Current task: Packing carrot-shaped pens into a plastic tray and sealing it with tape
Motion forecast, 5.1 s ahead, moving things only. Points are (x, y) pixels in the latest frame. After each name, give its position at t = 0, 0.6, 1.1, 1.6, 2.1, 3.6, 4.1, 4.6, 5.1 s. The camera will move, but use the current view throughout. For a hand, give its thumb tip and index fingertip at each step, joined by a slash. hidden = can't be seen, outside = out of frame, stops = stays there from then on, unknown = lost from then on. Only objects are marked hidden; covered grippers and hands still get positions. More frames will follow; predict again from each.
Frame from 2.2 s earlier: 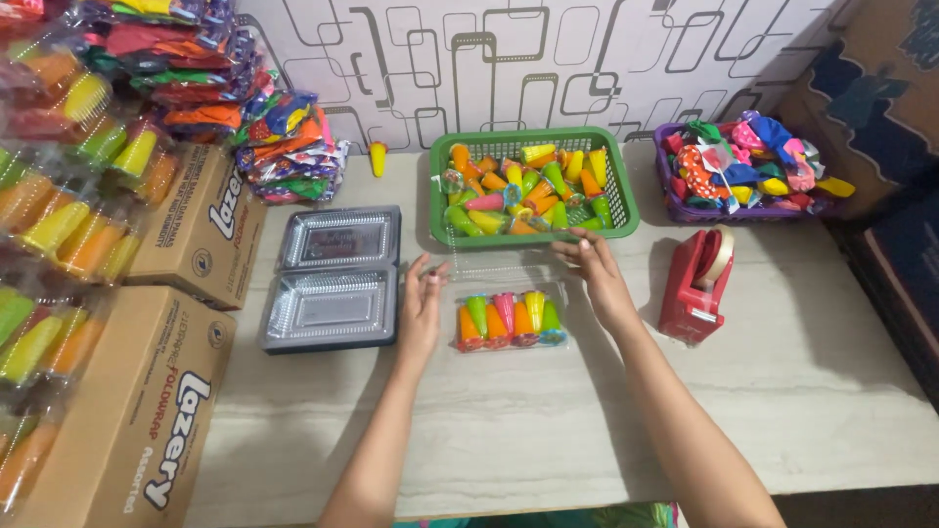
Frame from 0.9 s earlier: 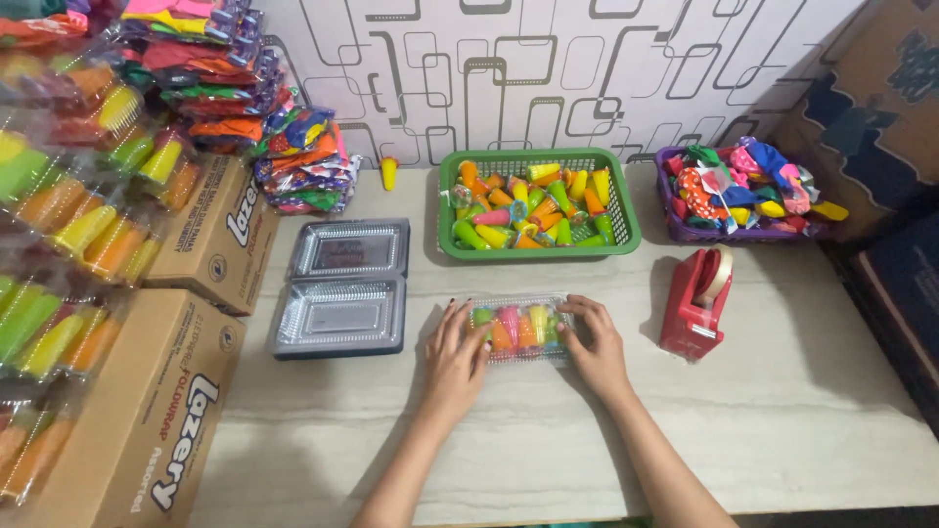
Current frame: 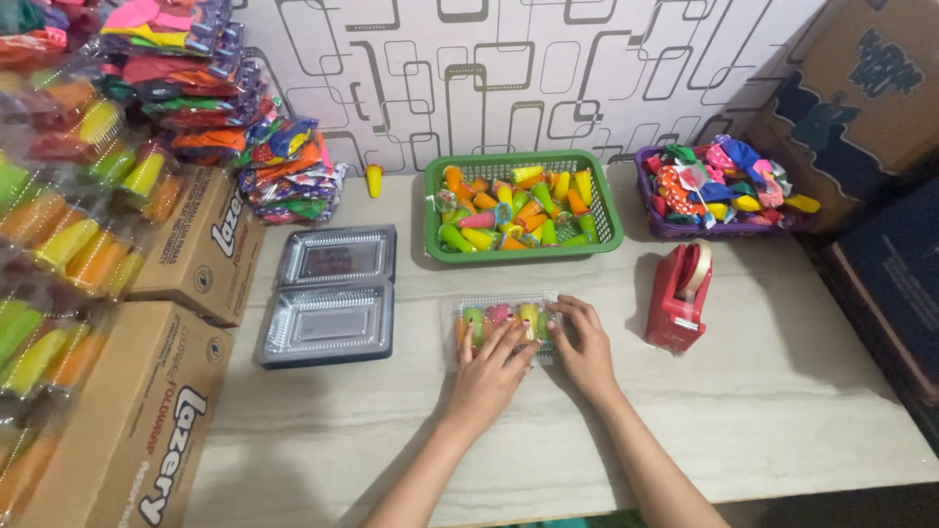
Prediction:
clear plastic clamshell tray of carrot pens: (508, 329) (542, 309) (572, 301) stops
left hand: (527, 369)/(539, 345) (564, 346)/(576, 329) (590, 335)/(606, 314) stops
right hand: (549, 323)/(548, 305) (720, 338)/(718, 332) (707, 315)/(701, 316) (703, 313)/(704, 313) (710, 308)/(702, 310) (693, 330)/(691, 333) (691, 329)/(693, 332) (689, 330)/(693, 332) (689, 331)/(687, 339)

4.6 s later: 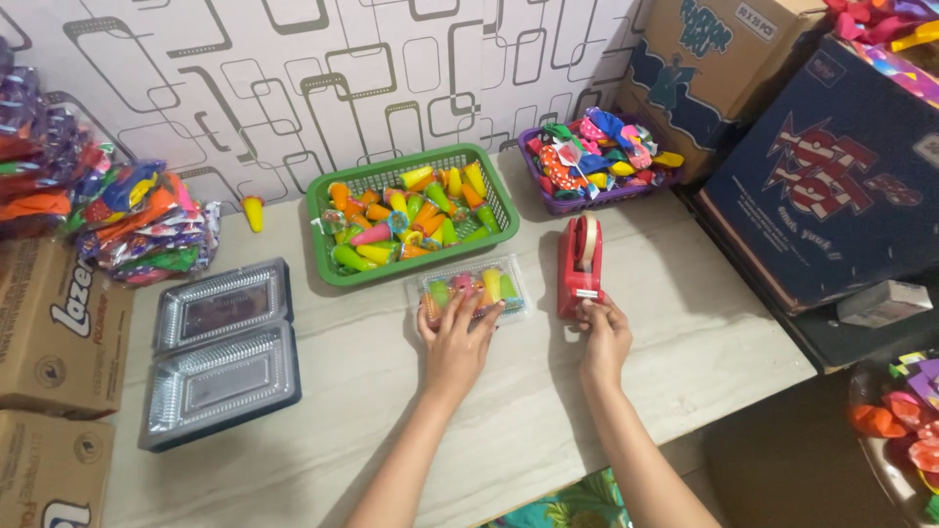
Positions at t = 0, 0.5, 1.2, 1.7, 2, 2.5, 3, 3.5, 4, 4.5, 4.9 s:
small strip of clear tape: hidden hidden hidden hidden hidden (593, 304) (596, 310) (528, 321) (522, 320) (520, 321) (515, 327)
right hand: (586, 300)/(591, 301) (587, 301)/(586, 309) (587, 299)/(588, 306) (587, 302)/(585, 307) (588, 308)/(593, 310) (592, 306)/(598, 310) (594, 315)/(598, 315) (525, 324)/(528, 323) (521, 318)/(525, 324) (523, 326)/(530, 330) (525, 338)/(516, 332)

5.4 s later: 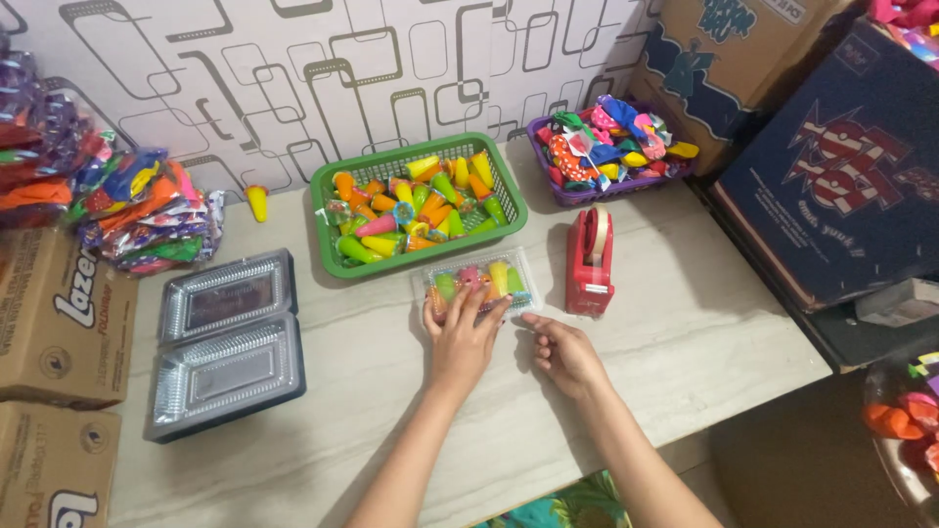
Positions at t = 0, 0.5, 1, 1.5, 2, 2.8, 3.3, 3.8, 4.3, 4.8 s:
right hand: (536, 328)/(526, 317) (528, 315)/(523, 315) (521, 310)/(518, 317) (550, 325)/(548, 322) (605, 288)/(606, 282) (599, 281)/(604, 282) (602, 292)/(603, 299) (599, 300)/(600, 305) stops

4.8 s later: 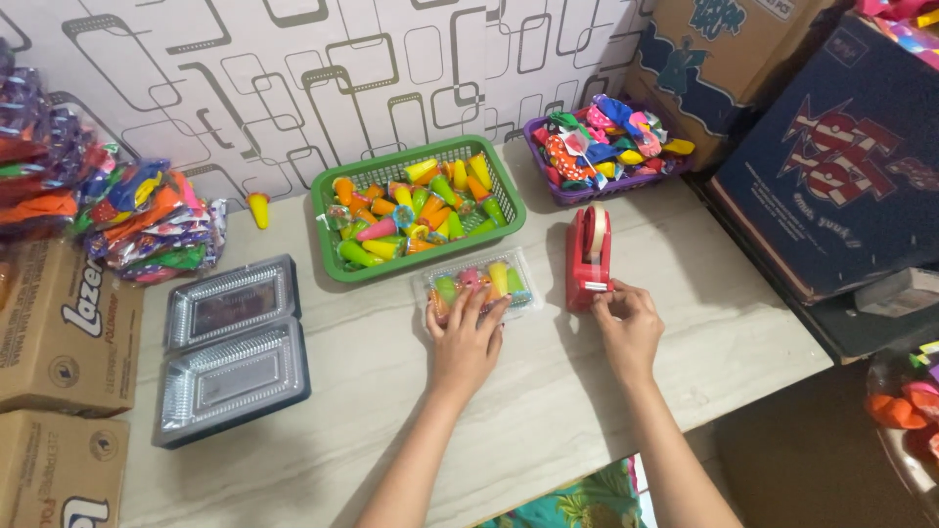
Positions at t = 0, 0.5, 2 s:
left hand: (497, 328)/(511, 300) (497, 327)/(504, 297) (433, 338)/(428, 310)
right hand: (599, 299)/(606, 300) (600, 310)/(604, 310) (526, 317)/(545, 281)

